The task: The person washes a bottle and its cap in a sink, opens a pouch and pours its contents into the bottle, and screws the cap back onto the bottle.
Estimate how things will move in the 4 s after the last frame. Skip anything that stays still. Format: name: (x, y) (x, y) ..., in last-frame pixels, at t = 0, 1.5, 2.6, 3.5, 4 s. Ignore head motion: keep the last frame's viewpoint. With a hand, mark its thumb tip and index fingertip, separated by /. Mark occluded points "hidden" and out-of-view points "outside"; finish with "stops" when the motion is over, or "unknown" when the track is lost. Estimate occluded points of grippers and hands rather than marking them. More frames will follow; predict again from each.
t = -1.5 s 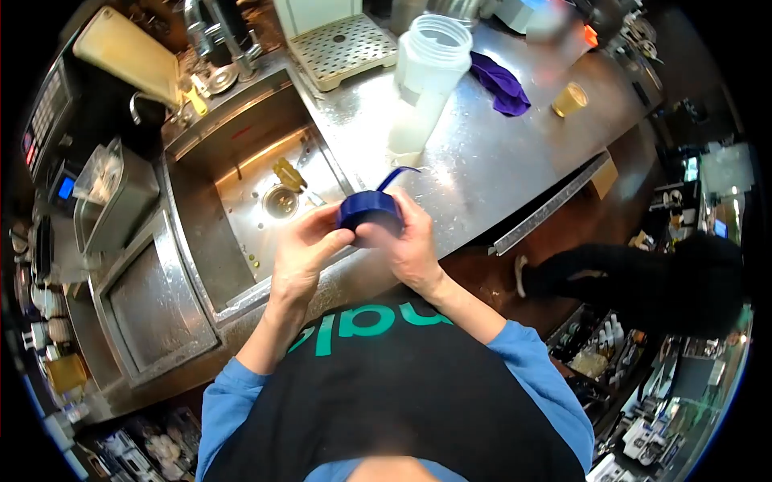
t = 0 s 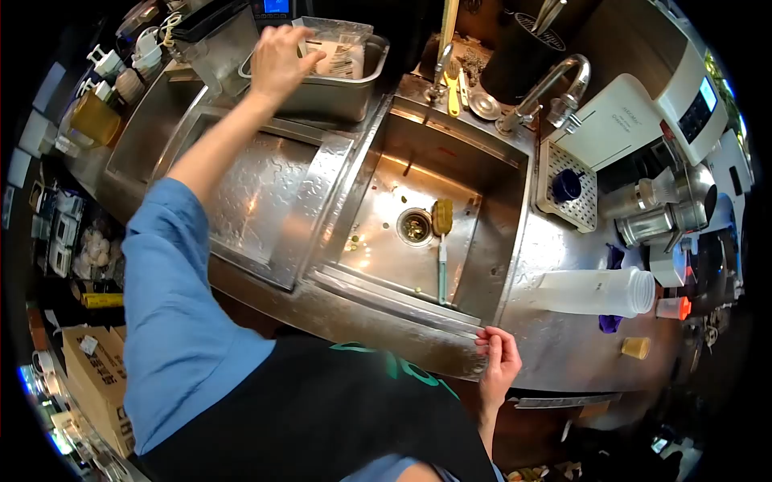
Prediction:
white printed coconut milk pouch: (334, 51) (317, 62) (382, 30) (541, 413) (552, 408)
left hand: (318, 50)/(310, 36) (296, 40)/(299, 39) outside (556, 410)/(573, 413) (587, 336)/(616, 251)
right hand: (497, 336)/(489, 331) (319, 80)/(321, 62) (349, 99)/(448, 27) (560, 411)/(556, 403) (575, 432)/(574, 415)

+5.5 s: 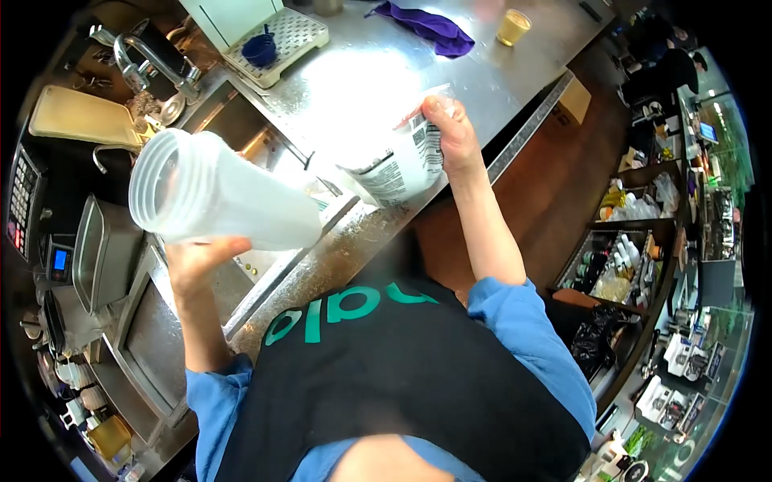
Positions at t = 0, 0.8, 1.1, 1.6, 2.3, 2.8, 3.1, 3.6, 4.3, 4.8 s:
translucent plastic bottle: (229, 199) (256, 220) (262, 233) hidden hidden hidden (254, 232) (229, 178) (179, 220) (249, 201)
white printed coconut milk pouch: (396, 163) (370, 159) (372, 157) (390, 167) (422, 185) (401, 183) (395, 175) (410, 174) (402, 178) (368, 173)
left hand: (243, 244)/(212, 154) (276, 238)/(251, 205) (266, 257)/(239, 220) (360, 176)/(418, 164) (399, 161)/(401, 156) (161, 206)/(149, 189) (260, 268)/(231, 234) (232, 209)/(210, 168) (203, 229)/(214, 189) (260, 224)/(234, 181)
right hand: (424, 103)/(402, 120) (396, 101)/(396, 128) (396, 94)/(386, 126) (385, 110)/(366, 116) (395, 201)/(428, 152) (450, 171)/(432, 157) (459, 167)/(437, 152) (475, 163)/(452, 151) (463, 159)/(440, 150) (395, 147)/(382, 144)

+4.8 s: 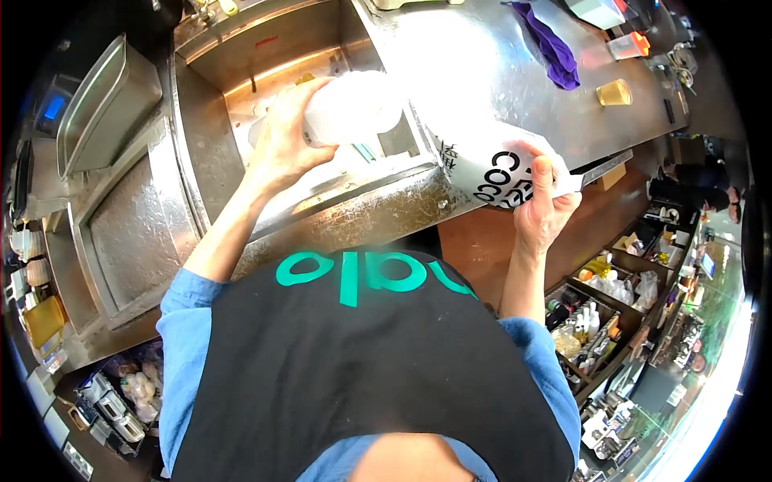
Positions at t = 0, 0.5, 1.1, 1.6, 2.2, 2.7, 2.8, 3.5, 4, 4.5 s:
translucent plastic bottle: (328, 114) (317, 119) (310, 130) (300, 142) (301, 146) (309, 145) (309, 147) (323, 147) (322, 152) (325, 153)
white printed coconut milk pouch: (497, 163) (457, 139) (467, 128) (464, 159) (458, 160) (457, 151) (456, 150) (483, 161) (469, 159) (467, 160)
left hand: (330, 145)/(327, 83) (320, 139)/(329, 84) (294, 154)/(303, 96) (298, 159)/(305, 114) (304, 163)/(307, 120) (310, 165)/(316, 121) (310, 166)/(317, 121) (327, 167)/(336, 124) (330, 177)/(336, 132) (331, 179)/(339, 133)
right hand: (540, 159)/(524, 146) (487, 116)/(477, 105) (408, 145)/(395, 124) (383, 142)/(382, 139) (376, 149)/(375, 144) (355, 151)/(369, 120) (357, 154)/(369, 121) (388, 196)/(379, 128) (379, 186)/(366, 162) (378, 195)/(368, 167)

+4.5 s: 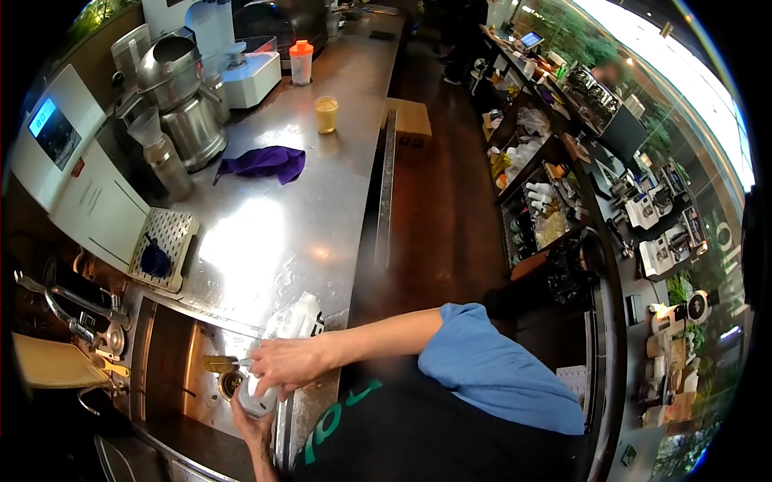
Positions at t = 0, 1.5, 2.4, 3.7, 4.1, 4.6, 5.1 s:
white printed coconut milk pouch: (294, 325) (265, 353) (267, 360) (270, 364) (260, 371) (254, 384) (249, 397)
right hand: (285, 400)/(265, 395) (267, 398)/(251, 387) (247, 392)/(238, 375) (297, 333)/(288, 337) (289, 336)/(274, 343) (282, 348)/(268, 355) (275, 365)/(261, 371)

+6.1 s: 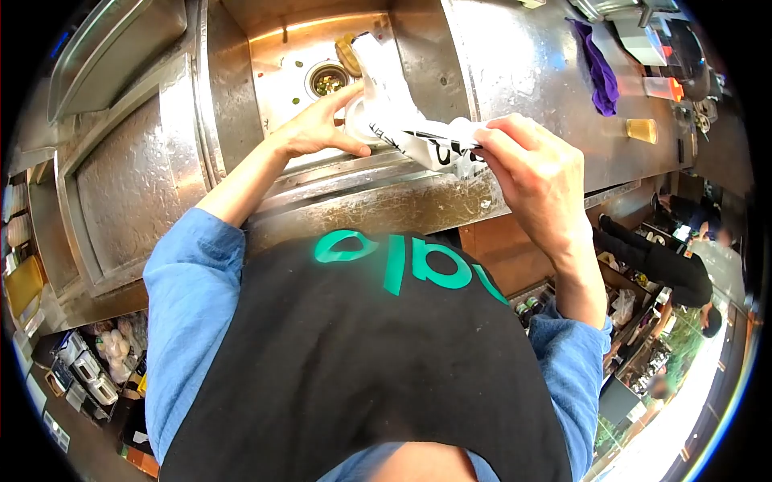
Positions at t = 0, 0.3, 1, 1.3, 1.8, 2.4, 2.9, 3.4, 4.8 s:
white printed coconut milk pouch: (410, 127) (404, 126) (404, 124) (404, 118) (408, 122) (454, 111) (454, 114) (447, 114) (439, 109)
left hand: (369, 153)/(379, 89) (359, 122)/(368, 84) (359, 98)/(354, 97) (352, 107)/(351, 103) (347, 103)/(351, 85) (442, 138)/(457, 86) (447, 126)/(452, 88) (427, 118)/(433, 82) (406, 117)/(408, 88)
right hand: (490, 153)/(486, 139) (493, 149)/(480, 141) (491, 147)/(488, 134) (498, 134)/(499, 128) (494, 125)/(496, 116) (487, 112)/(492, 71) (493, 139)/(506, 109) (513, 117)/(521, 111) (517, 122)/(518, 104)

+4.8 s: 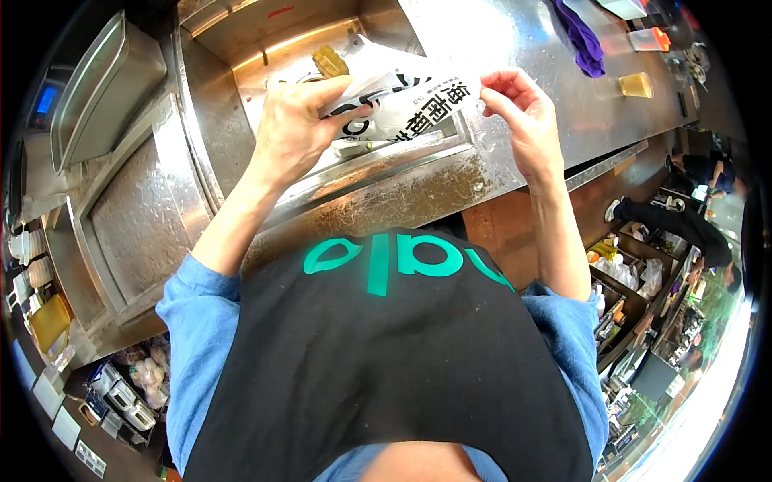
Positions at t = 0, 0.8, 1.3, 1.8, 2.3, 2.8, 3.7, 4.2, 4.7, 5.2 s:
white printed coconut milk pouch: (396, 99) (374, 92) (384, 121) (391, 107) (402, 110) (404, 113) (400, 88) (396, 81) (394, 77) (390, 84)
left hand: (363, 114)/(360, 86) (291, 126)/(293, 96) (327, 123)/(334, 104) (323, 115)/(311, 98) (325, 124)/(327, 112) (338, 123)/(336, 110) (330, 124)/(319, 106) (328, 123)/(323, 115) (329, 122)/(322, 116) (334, 130)/(327, 123)
right hand: (479, 94)/(480, 76) (445, 91)/(440, 78) (460, 107)/(449, 96) (484, 104)/(476, 99) (494, 107)/(479, 101) (493, 106)/(478, 94) (494, 87)/(488, 80) (489, 84)/(479, 72) (482, 93)/(473, 81) (494, 90)/(480, 80)

